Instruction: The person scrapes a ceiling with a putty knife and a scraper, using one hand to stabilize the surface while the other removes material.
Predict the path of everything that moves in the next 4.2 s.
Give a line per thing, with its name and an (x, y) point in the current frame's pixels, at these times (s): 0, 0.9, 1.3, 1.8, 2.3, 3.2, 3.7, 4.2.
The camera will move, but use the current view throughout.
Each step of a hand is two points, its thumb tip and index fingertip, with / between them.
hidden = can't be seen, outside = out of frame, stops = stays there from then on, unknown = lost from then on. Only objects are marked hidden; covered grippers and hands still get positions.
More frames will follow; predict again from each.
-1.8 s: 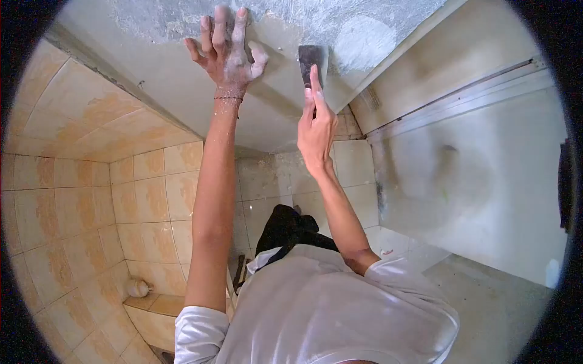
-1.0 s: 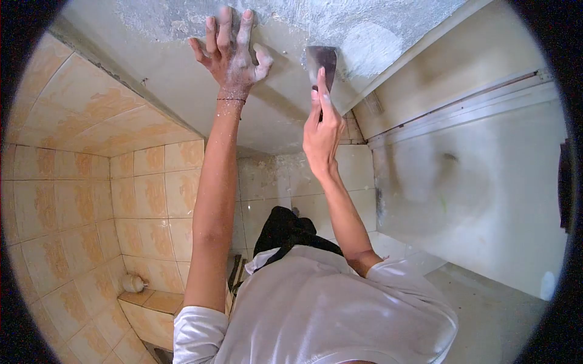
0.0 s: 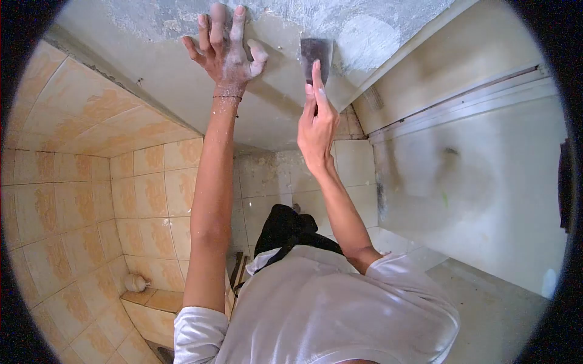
putty knife with gray and yellow handle: (316, 76) (316, 73) (317, 71) (316, 68) (314, 71) (314, 72) (318, 60) (319, 66)
right hand: (310, 88)/(317, 63) (309, 85)/(317, 60) (312, 87)/(317, 57) (311, 82)/(315, 58) (310, 89)/(315, 61) (307, 89)/(316, 59) (312, 75)/(321, 43) (312, 82)/(321, 51)

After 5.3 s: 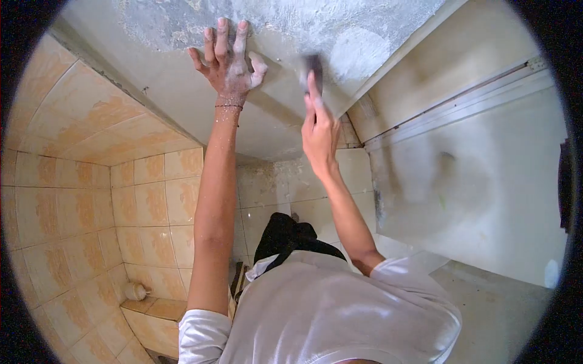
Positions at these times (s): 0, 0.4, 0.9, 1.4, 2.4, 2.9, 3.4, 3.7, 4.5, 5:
putty knife with gray and yellow handle: (312, 88) (308, 92) (320, 103) (343, 118) (325, 89) (325, 93) (322, 91) (322, 94) (355, 80) (365, 105)
left hand: (258, 54)/(245, 23) (258, 55)/(246, 22) (259, 56)/(246, 23) (255, 54)/(246, 23) (290, 86)/(227, 40) unknown
right hand: (308, 104)/(314, 77) (306, 109)/(311, 85) (316, 120)/(320, 100) (340, 131)/(353, 114) (320, 101)/(321, 109) (322, 101)/(324, 110) (317, 100)/(319, 108) (319, 103)/(319, 110) (360, 93)/(380, 90) (374, 74)/(368, 84)

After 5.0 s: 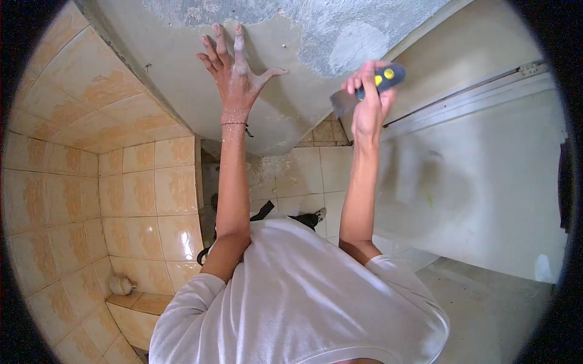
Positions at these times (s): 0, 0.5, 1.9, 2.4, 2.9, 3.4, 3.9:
putty knife with gray and yellow handle: (366, 90) (344, 50) (336, 61) (355, 82) (352, 101) (342, 82) (334, 79)
right hand: (375, 62)/(369, 71) (341, 19)/(343, 53) (316, 30)/(319, 50) (317, 49)/(333, 63) (321, 61)/(342, 88) (319, 57)/(324, 75) (317, 53)/(333, 82)

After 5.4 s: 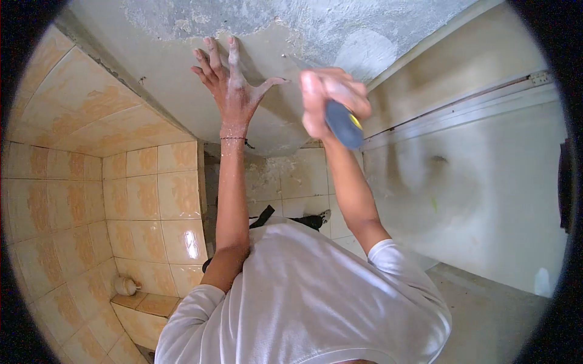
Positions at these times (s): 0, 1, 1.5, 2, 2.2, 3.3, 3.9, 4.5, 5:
putty knife with gray and yellow handle: (332, 105) (380, 89) (344, 72) (348, 64) (355, 68) (360, 98) (373, 100) (350, 81) (349, 83)
right hand: (303, 75)/(321, 102) (377, 60)/(376, 94) (321, 34)/(337, 69) (325, 30)/(334, 65) (327, 35)/(329, 64) (330, 50)/(328, 77) (333, 63)/(335, 77) (328, 48)/(326, 66) (343, 46)/(340, 83)

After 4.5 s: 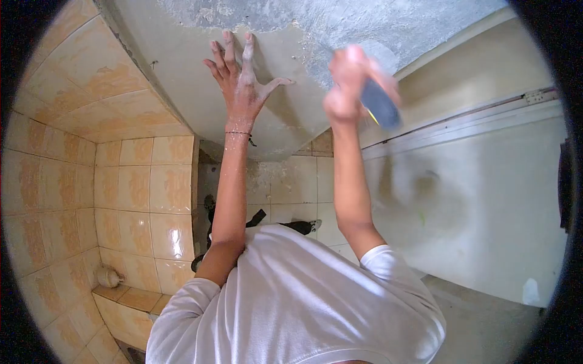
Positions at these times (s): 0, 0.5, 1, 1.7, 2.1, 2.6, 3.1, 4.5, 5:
putty knife with gray and yellow handle: (363, 86) (363, 86) (352, 78) (363, 86) (353, 76) (341, 81) (358, 98) (374, 89) (365, 94)
right hand: (348, 54)/(342, 70) (361, 54)/(354, 86) (350, 46)/(344, 83) (358, 63)/(345, 84) (343, 45)/(336, 73) (335, 52)/(331, 78) (343, 63)/(340, 84) (365, 52)/(359, 84) (353, 56)/(344, 85)

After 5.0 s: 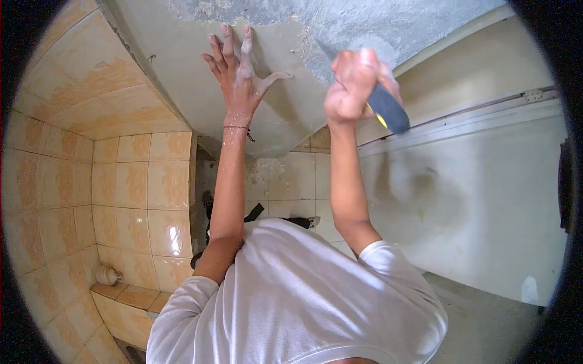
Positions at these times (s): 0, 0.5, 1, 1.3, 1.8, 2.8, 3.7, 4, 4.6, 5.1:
putty knife with gray and yellow handle: (365, 86) (360, 70) (346, 62) (354, 61) (363, 70) (362, 73) (345, 60) (339, 66) (356, 74) (347, 70)
right hand: (354, 48)/(344, 78) (355, 39)/(348, 70) (340, 31)/(339, 61) (363, 36)/(353, 66) (358, 43)/(347, 71) (363, 40)/(350, 74) (353, 37)/(344, 69) (342, 42)/(331, 68) (353, 40)/(346, 75) (340, 38)/(334, 69)

